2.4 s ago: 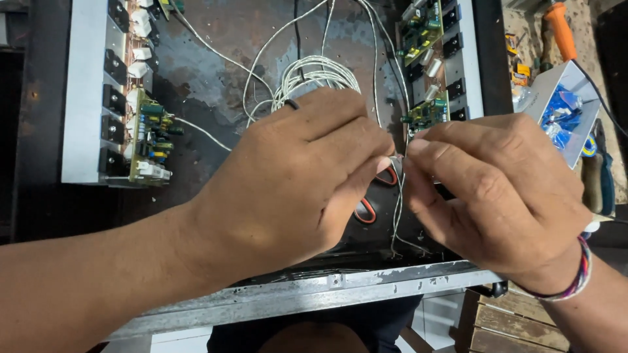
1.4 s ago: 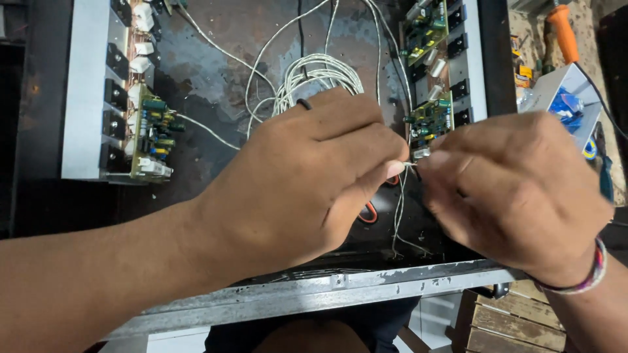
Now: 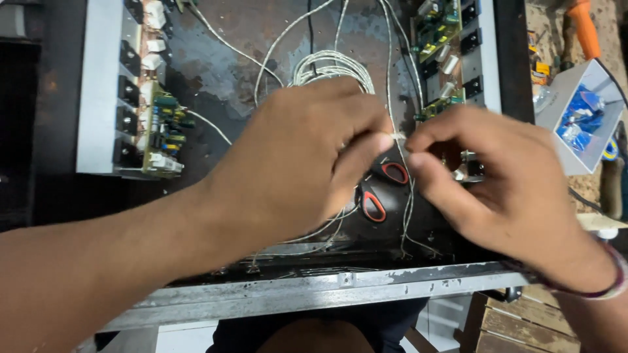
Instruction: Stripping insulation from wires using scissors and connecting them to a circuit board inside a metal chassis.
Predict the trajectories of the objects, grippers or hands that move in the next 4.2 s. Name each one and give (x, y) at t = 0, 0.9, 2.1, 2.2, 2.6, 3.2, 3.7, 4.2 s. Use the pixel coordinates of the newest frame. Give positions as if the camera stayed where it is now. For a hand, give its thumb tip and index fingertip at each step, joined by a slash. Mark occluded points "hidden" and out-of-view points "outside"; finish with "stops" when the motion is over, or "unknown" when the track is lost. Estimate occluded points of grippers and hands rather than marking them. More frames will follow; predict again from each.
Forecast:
scissors with black and red handles: (375, 186) (407, 159) (513, 162) (508, 164) (543, 170) (554, 177) (559, 195) (599, 199)
shorter white insulated wire: (226, 140) hidden (267, 186) stops
longer white insulated wire: (253, 60) (253, 60) (253, 60) (253, 60) (276, 88) (265, 78) (283, 110) (363, 169)
left hand: (385, 138)/(378, 142) (362, 79)/(362, 84) (240, 37)/(247, 43) (231, 44)/(244, 42) (262, 71)/(278, 71) (249, 68)/(259, 64) (285, 123)/(284, 109) (407, 215)/(383, 210)
right hand: (409, 166)/(410, 162) (415, 188)/(425, 148) (473, 204)/(495, 149) (473, 202)/(490, 150) (488, 209)/(510, 159) (494, 219)/(523, 165) (494, 230)/(513, 180) (511, 224)/(533, 176)

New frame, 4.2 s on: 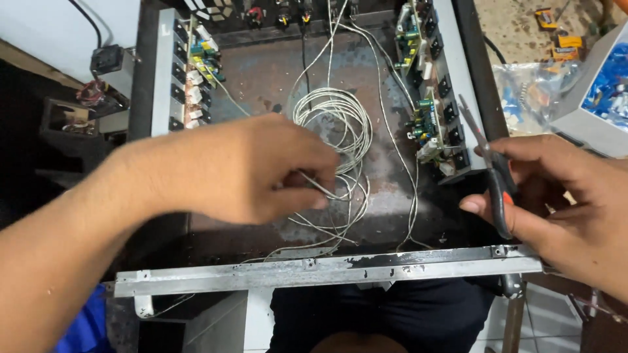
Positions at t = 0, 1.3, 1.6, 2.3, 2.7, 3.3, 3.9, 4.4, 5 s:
scissors with black and red handles: (493, 167) outside (464, 180) (361, 168) (305, 162) stops
longer white insulated wire: (299, 174) (481, 142) (377, 167) (167, 84) (191, 103) (184, 109) (198, 109) (206, 106) (213, 83)
left hand: (322, 202)/(300, 200) (610, 164)/(590, 159) (485, 162)/(483, 174) (279, 142)/(287, 131) (259, 135)/(255, 114) (262, 139)/(277, 130) (283, 138)/(296, 145) (296, 143)/(303, 136) (308, 147)/(304, 135)
right hand: (469, 207)/(482, 158) (534, 196)/(595, 154) (441, 196)/(446, 161) (369, 152)/(376, 157) (338, 121)/(324, 116) (328, 119)/(324, 116) (318, 119)/(317, 121) (330, 116)/(325, 119) (338, 137)/(334, 125)

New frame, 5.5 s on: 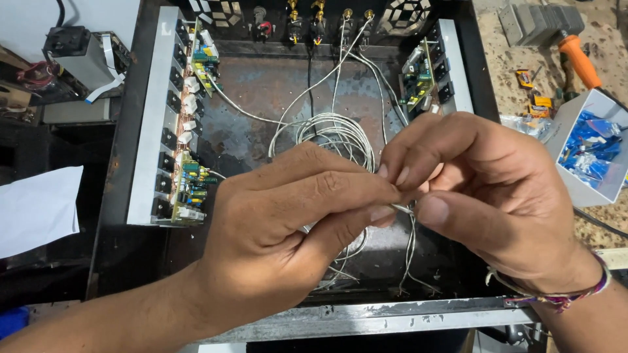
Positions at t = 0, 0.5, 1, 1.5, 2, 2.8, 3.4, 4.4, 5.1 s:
longer white insulated wire: (285, 124) (284, 127) (285, 129) (290, 132) (287, 133) (288, 133) (285, 135) (286, 136) (284, 122)
left hand: (390, 207)/(394, 198) (390, 210)/(395, 196) (390, 212)/(394, 197) (390, 210)/(396, 195) (386, 205)/(393, 199) (388, 204)/(395, 198) (388, 208)/(394, 201) (383, 195)/(384, 181) (386, 197)/(383, 177)
right hand: (418, 200)/(412, 184) (419, 204)/(410, 183) (416, 206)/(409, 184) (424, 196)/(408, 184) (402, 226)/(408, 182) (415, 218)/(409, 185) (417, 206)/(406, 187) (398, 185)/(415, 173) (409, 196)/(405, 173)

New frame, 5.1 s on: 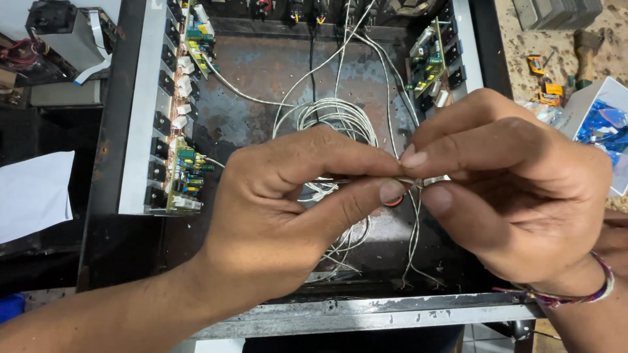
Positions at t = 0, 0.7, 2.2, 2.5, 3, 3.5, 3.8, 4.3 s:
longer white insulated wire: (289, 106) (288, 104) (285, 111) (283, 123) (285, 124) (284, 113) (283, 107) (277, 114)
left hand: (401, 192)/(399, 169) (399, 192)/(400, 173) (393, 191)/(406, 184) (392, 193)/(403, 180) (395, 193)/(401, 180) (392, 190)/(400, 182) (390, 190)/(399, 181) (383, 187)/(398, 192)
right hand: (426, 190)/(421, 165) (424, 187)/(425, 166) (425, 192)/(424, 184) (424, 207)/(432, 168) (421, 190)/(419, 178) (422, 185)/(426, 182) (433, 190)/(426, 181) (421, 194)/(421, 184)

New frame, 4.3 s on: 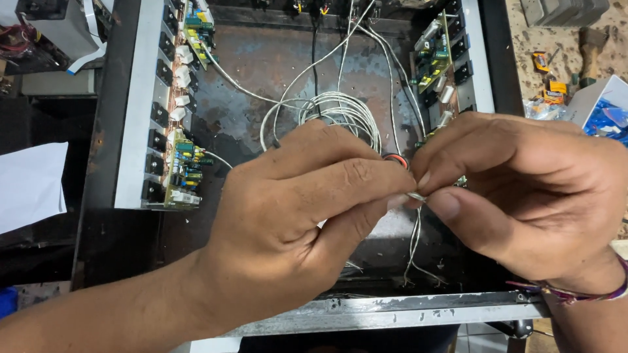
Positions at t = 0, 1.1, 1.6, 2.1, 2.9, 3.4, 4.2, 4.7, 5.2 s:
longer white insulated wire: (285, 105) (284, 114) (278, 120) (292, 105) (280, 113) (279, 112) (277, 116) stops
left hand: (395, 183)/(412, 189) (397, 181)/(409, 182) (401, 184)/(414, 171) (399, 183)/(419, 187) (399, 186)/(411, 191) (393, 185)/(409, 199) (394, 182)/(415, 196) (395, 180)/(411, 188) (397, 178)/(407, 194)
right hand: (432, 191)/(432, 181) (438, 186)/(426, 181) (430, 186)/(432, 171) (430, 192)/(442, 186) (424, 200)/(428, 190) (430, 207)/(429, 192) (424, 193)/(417, 195) (437, 199)/(424, 196) (424, 204)/(423, 196)

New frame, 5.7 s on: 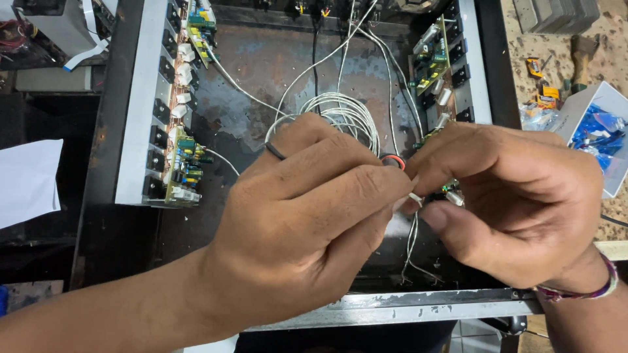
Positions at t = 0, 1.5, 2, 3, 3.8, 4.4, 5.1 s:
left hand: (395, 175)/(408, 191) (385, 191)/(401, 208) (386, 180)/(399, 203) (388, 183)/(394, 206) (389, 176)/(398, 200) (393, 176)/(404, 196) (397, 181)/(407, 198)
right hand: (425, 203)/(424, 192) (412, 195)/(417, 195) (412, 197)/(415, 190) (414, 201)/(415, 190) (418, 192)/(421, 190) stops

